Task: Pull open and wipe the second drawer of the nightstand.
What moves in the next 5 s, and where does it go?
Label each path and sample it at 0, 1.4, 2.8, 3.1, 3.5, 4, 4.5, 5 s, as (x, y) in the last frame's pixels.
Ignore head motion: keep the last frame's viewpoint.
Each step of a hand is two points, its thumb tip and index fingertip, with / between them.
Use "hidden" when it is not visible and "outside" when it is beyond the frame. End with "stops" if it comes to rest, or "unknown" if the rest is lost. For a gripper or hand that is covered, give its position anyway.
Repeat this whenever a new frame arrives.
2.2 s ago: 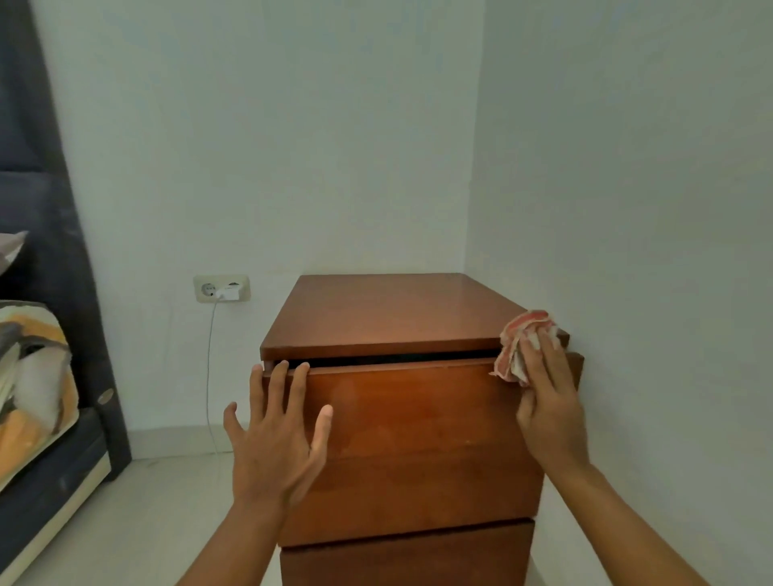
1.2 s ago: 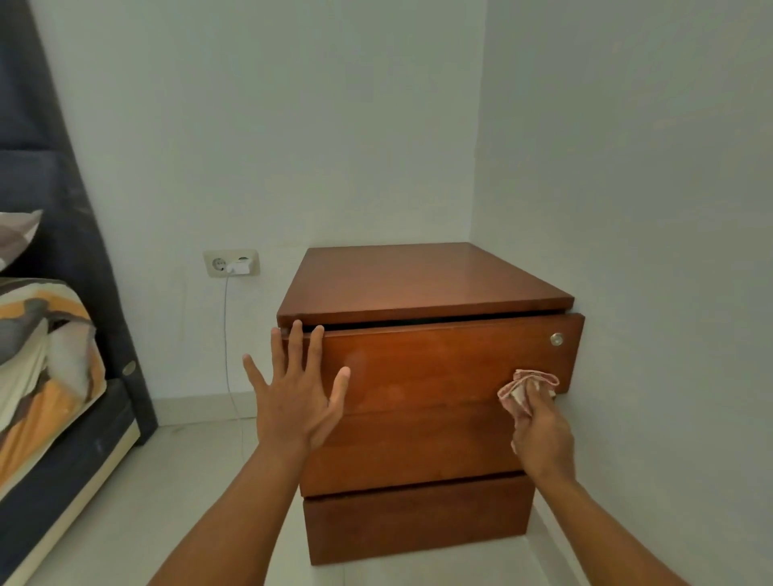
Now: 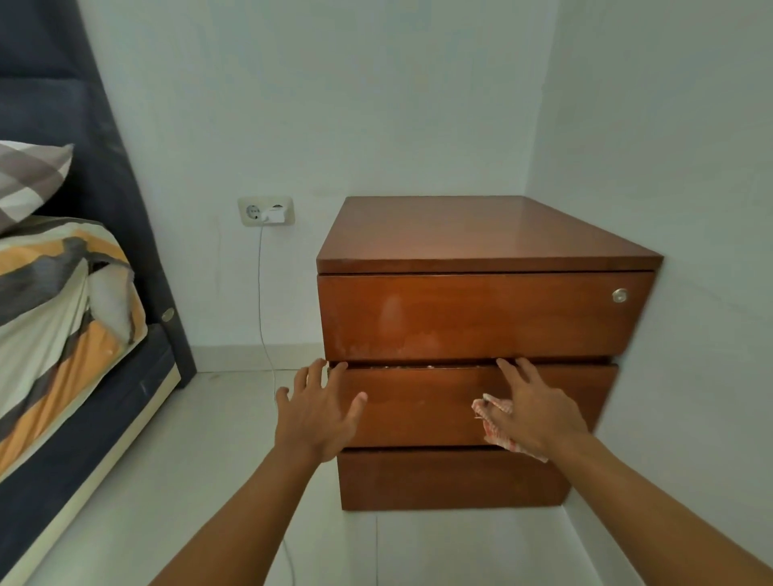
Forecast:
orange and white cloth: (498, 426) (502, 391) (571, 392) (606, 390) (572, 437) (442, 405) (614, 408) (493, 385)
plain wooden drawer: (469, 406) (479, 437) (484, 431) (482, 429) stops
left hand: (363, 389)/(341, 360) (356, 395)/(346, 395) (389, 404)/(375, 381) (387, 410)/(375, 376) (387, 419)/(375, 377) (394, 421)/(376, 386) stops
right hand: (478, 397)/(502, 357) (471, 364)/(486, 369) (585, 412)/(571, 381) (628, 415)/(611, 381) (577, 451)/(580, 420) (428, 439)/(439, 400) (588, 430)/(623, 399) (489, 406)/(487, 377)

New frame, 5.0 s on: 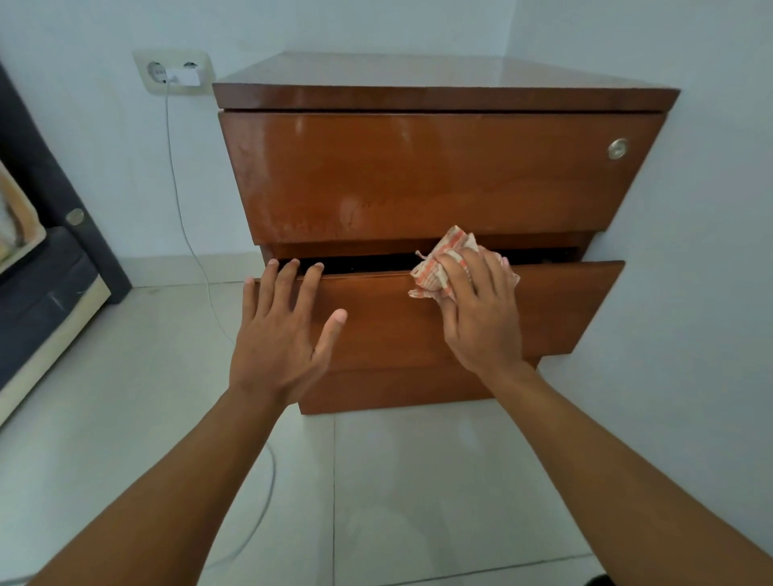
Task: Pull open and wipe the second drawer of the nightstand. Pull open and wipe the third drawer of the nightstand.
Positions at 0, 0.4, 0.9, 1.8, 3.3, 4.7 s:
orange and white cloth: (454, 266) (592, 256) (383, 340) (524, 324) (431, 389) (334, 373)
plain wooden drawer: (435, 318) (434, 318) (431, 314) (432, 317) (427, 290) (427, 290)
left hand: (339, 308)/(315, 266) (337, 306)/(314, 264) (340, 308)/(312, 269) (345, 309)/(315, 265) (338, 374)/(310, 351) (313, 390)/(310, 373)
right hand: (449, 289)/(449, 258) (577, 295)/(596, 248) (365, 371)/(371, 327) (536, 344)/(532, 313) (419, 376)/(438, 340) (356, 389)/(345, 369)

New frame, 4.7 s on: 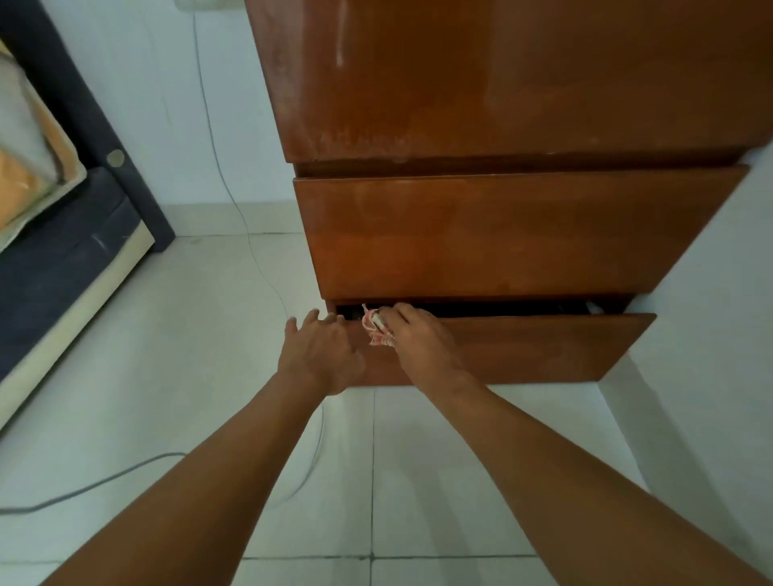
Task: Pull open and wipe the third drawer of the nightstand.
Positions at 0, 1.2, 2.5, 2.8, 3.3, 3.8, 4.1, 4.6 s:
orange and white cloth: (377, 326) (615, 312) (398, 323) (473, 333) (585, 352) (409, 350) (490, 350) (604, 344)
left hand: (354, 343)/(350, 325) (367, 346)/(364, 307) (368, 350)/(361, 316) stops
right hand: (401, 345)/(389, 323) (633, 326)/(626, 307) (369, 357)/(378, 320) (460, 353)/(471, 320) (562, 372)/(587, 342) (374, 367)/(409, 344) (455, 362)/(495, 339) (576, 360)/(620, 339)

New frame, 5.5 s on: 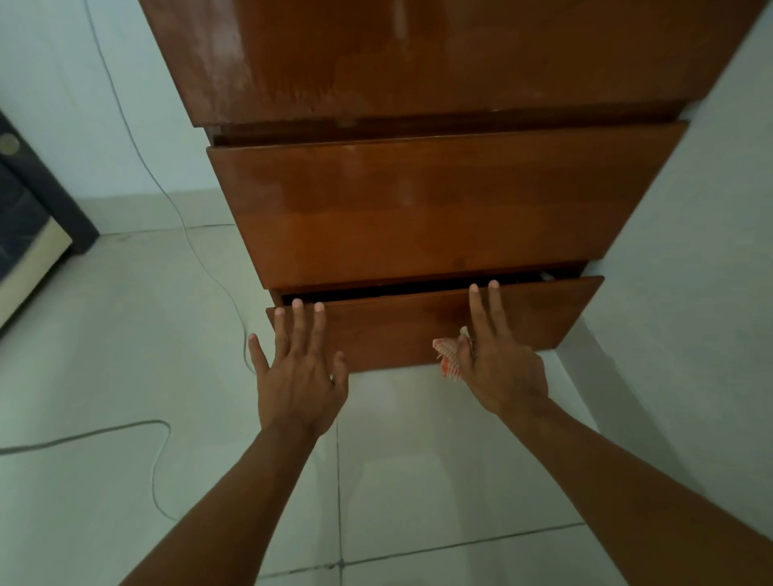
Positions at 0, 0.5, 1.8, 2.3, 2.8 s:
orange and white cloth: (451, 355) (453, 330) hidden hidden outside
left hand: (339, 352)/(314, 307) (355, 336)/(321, 288) unknown
right hand: (459, 335)/(479, 289) (435, 322)/(468, 278) unknown

